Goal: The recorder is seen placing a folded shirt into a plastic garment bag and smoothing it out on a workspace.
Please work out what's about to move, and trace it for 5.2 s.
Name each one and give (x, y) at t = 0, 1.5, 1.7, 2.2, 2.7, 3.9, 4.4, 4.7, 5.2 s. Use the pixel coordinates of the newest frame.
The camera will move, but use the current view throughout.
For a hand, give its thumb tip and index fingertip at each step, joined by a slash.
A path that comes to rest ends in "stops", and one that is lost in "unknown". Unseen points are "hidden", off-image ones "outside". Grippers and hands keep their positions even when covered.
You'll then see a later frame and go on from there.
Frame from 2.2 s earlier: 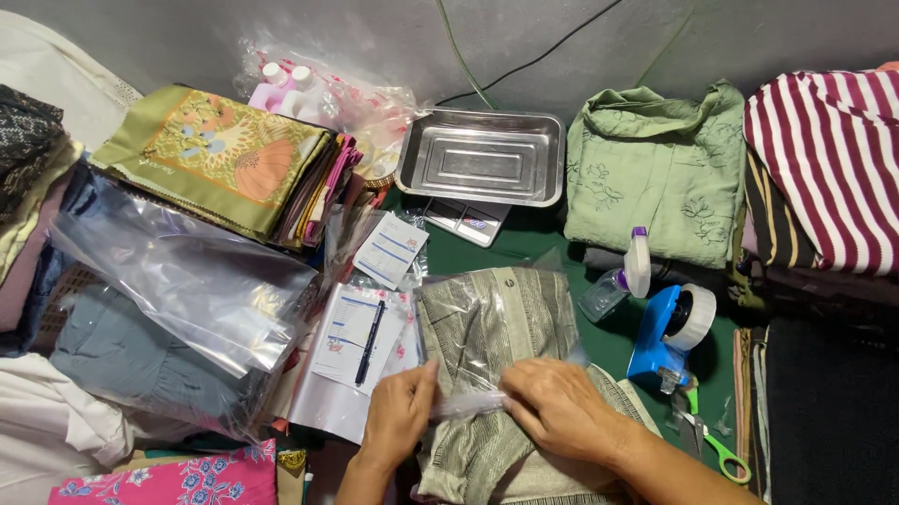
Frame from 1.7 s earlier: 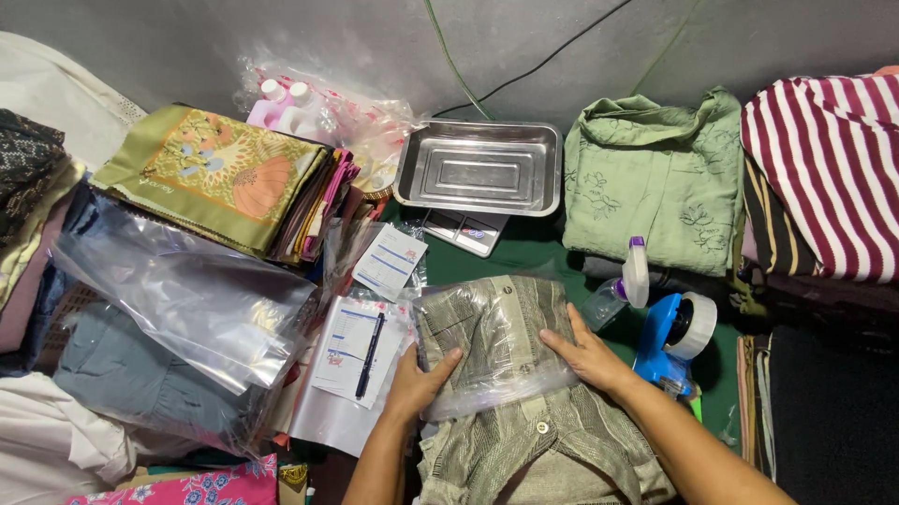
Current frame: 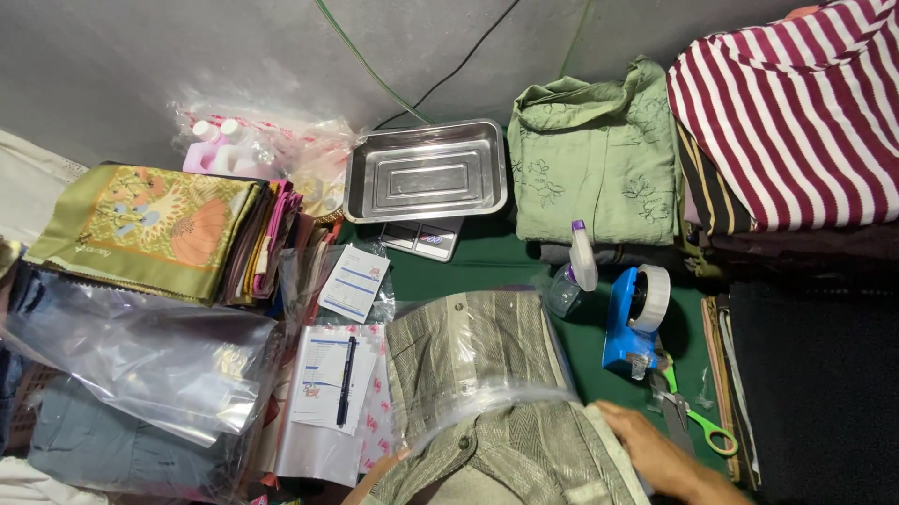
folded olive striped shirt stack: (492, 410) (474, 394) (469, 390) (471, 380) (475, 384) (480, 395) (479, 401) (478, 401) (482, 394)
clear plastic garment bag: (478, 358) (456, 354) (450, 352) (464, 359) (469, 364) (464, 341) (464, 349) (458, 352) (464, 338)
left hand: (411, 500)/(412, 475) (375, 340)/(396, 357) (375, 340)/(393, 357) (410, 377)/(398, 350) (412, 401)/(391, 356) (434, 420)/(438, 397) (474, 422)/(460, 418) (462, 444)/(443, 436) (556, 498)/(575, 436)
right hand: (588, 442)/(573, 417) (498, 306)/(528, 286) (476, 311)/(511, 253) (501, 329)/(518, 276) (520, 366)/(541, 292) (533, 400)/(525, 390) (502, 416)/(506, 404) (538, 391)/(537, 367) (568, 370)/(568, 364)

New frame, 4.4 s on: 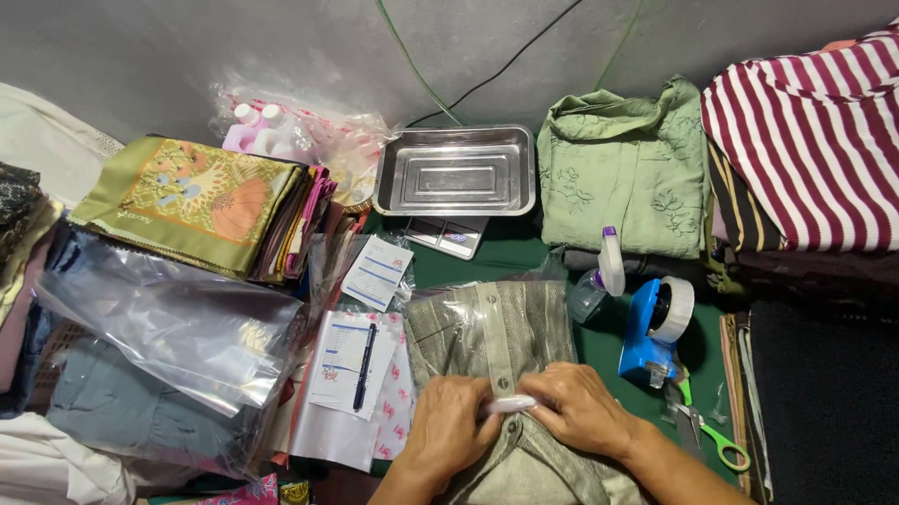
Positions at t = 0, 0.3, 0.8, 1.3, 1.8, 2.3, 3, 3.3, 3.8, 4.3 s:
folded olive striped shirt stack: (503, 393) (503, 392) (503, 388) (517, 395) (508, 392) (505, 391) (495, 368) (501, 371) (512, 397) (501, 404)
clear plastic garment bag: (492, 341) (486, 343) (487, 334) (503, 332) (494, 329) (494, 326) (479, 292) (484, 297) (498, 329) (490, 332)
left hand: (498, 412)/(484, 407) (486, 432)/(467, 423) (575, 494)/(600, 434) (484, 408)/(487, 389) (420, 418)/(413, 403) (402, 398)/(420, 391) (409, 464)/(412, 445) (425, 498)/(420, 474) (421, 421)/(405, 396) (445, 412)/(436, 386)
right hand: (526, 409)/(530, 398) (564, 387)/(564, 363) (589, 373)/(589, 367) (596, 374)/(586, 376) (592, 389)/(577, 371) (605, 397)/(582, 401) (599, 398)/(583, 402) (602, 442)/(588, 437) (613, 441)/(603, 429) (489, 400)/(489, 372)

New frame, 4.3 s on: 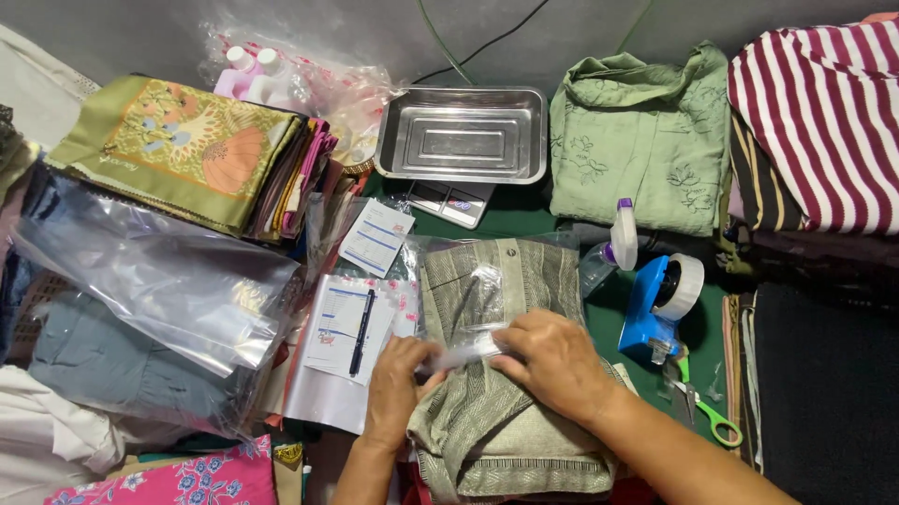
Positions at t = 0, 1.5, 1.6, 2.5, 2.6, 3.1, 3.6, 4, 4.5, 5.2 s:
folded olive striped shirt stack: (506, 368) (497, 371) (497, 372) (492, 364) (494, 360) (500, 360) (503, 365) (498, 374) (492, 352) (490, 341)
clear plastic garment bag: (497, 297) (485, 310) (485, 314) (480, 304) (481, 300) (487, 305) (487, 308) (488, 326) (475, 306) (465, 290)
left hand: (448, 374)/(440, 349) (416, 418)/(417, 400) (409, 411)/(411, 389) (408, 392)/(406, 373) (407, 386)/(410, 362) (428, 391)/(421, 374) (413, 340)/(419, 350) (413, 377)/(421, 382) (408, 360)/(394, 362) (487, 365)/(479, 357)
right hand: (495, 363)/(496, 336) (457, 381)/(460, 374) (458, 392)/(463, 385) (488, 365)/(493, 352) (525, 352)/(525, 336) (568, 331)/(563, 325) (578, 337)/(562, 327) (590, 401)/(574, 368) (558, 328)/(563, 319) (476, 248)/(476, 227)

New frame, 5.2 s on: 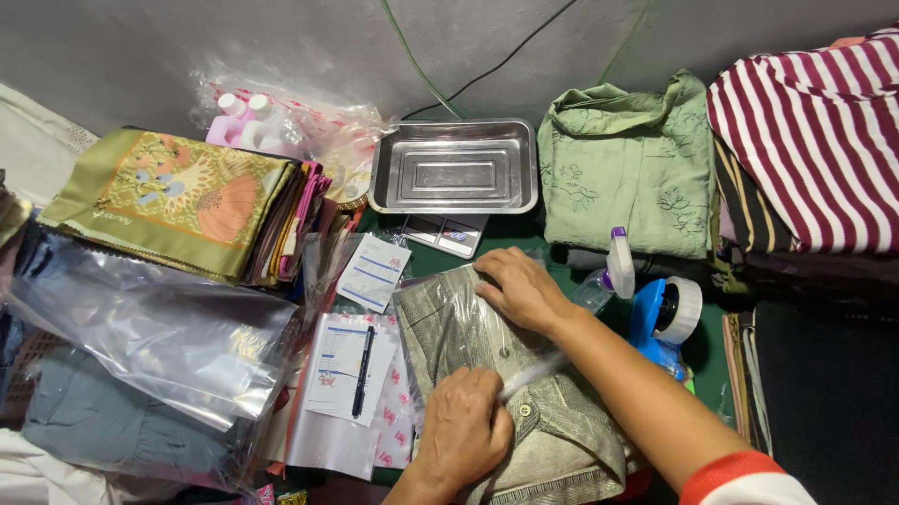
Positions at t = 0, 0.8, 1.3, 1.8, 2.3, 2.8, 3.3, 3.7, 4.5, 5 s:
folded olive striped shirt stack: (499, 382) (492, 380) (499, 368) (504, 371) (498, 361) (496, 366) (497, 362) (501, 369) stops
clear plastic garment bag: (471, 330) (471, 331) (476, 304) (480, 308) (471, 310) (475, 312) (480, 312) (479, 317) (481, 332) (487, 326)
left hand: (497, 408)/(489, 400) (496, 399)/(486, 389) (481, 352)/(476, 352) (496, 356)/(491, 347) (495, 373)/(489, 367) (503, 387)/(500, 369) (497, 393)/(491, 379) (412, 313)/(393, 298) (429, 329)/(398, 333) (433, 355)/(398, 352)
right hand: (479, 286)/(477, 264) (456, 275)/(458, 256) (511, 406)/(491, 361) (489, 445)/(504, 375) (481, 408)/(490, 346) (530, 365)/(524, 336) (545, 355)/(543, 323) (556, 339)/(556, 306) (540, 318)/(542, 308) (566, 339)/(555, 348)

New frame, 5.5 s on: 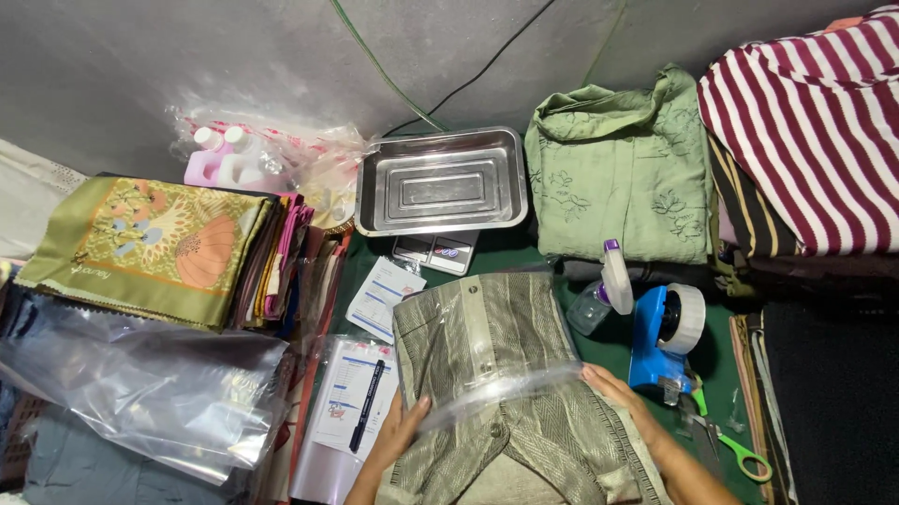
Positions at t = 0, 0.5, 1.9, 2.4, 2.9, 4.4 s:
folded olive striped shirt stack: (499, 393) (498, 390) (515, 383) (512, 383) (518, 390) (492, 372)
clear plastic garment bag: (483, 339) (475, 341) (486, 323) (496, 330) (502, 337) (462, 330)
left hand: (423, 399)/(397, 378) (422, 424)/(390, 428) (518, 356)/(520, 349) (568, 398)/(552, 373) (564, 421)/(552, 389) (583, 389)/(571, 335)
right hand: (597, 382)/(584, 367) (584, 393)/(579, 361) (569, 352)/(561, 342) (580, 349)/(590, 341) (605, 384)/(601, 368) (564, 358)/(557, 358)

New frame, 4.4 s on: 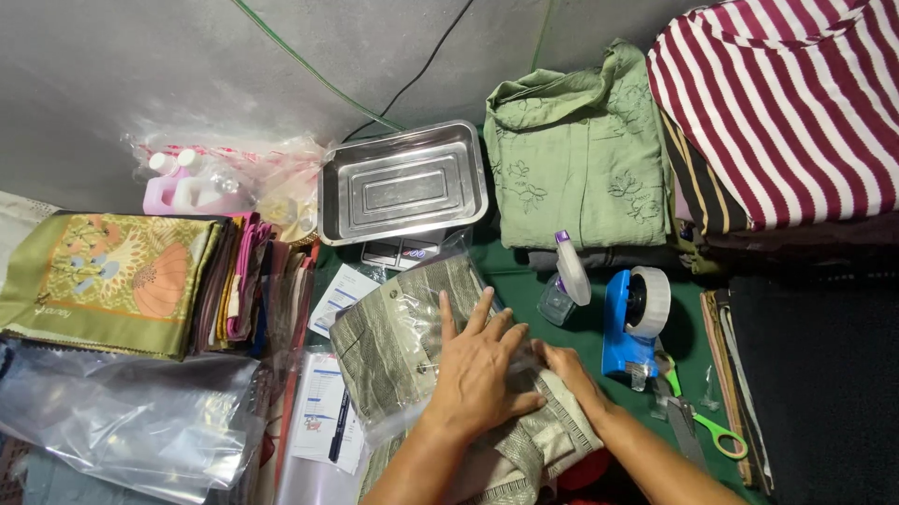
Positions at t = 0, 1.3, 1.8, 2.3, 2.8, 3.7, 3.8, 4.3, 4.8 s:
folded olive striped shirt stack: (457, 376) (462, 394) (457, 416) (461, 415) (464, 415) (453, 426) (456, 424) (458, 418) (465, 411)
clear plastic garment bag: (424, 337) (438, 346) (429, 359) (432, 360) (437, 360) (426, 374) (429, 374) (429, 381) (436, 370)
left hand: (535, 389)/(520, 335) (444, 437)/(407, 431) (433, 455)/(410, 433) (393, 451)/(389, 435) (390, 446)/(386, 437) (376, 476)/(374, 461) (382, 475)/(379, 465) outside (394, 412)/(384, 372)
right hand: (535, 352)/(530, 352) (483, 421)/(479, 404) (425, 482)/(418, 442) (443, 486)/(437, 461) outside/(398, 487) outside outside outside/(401, 491) outside

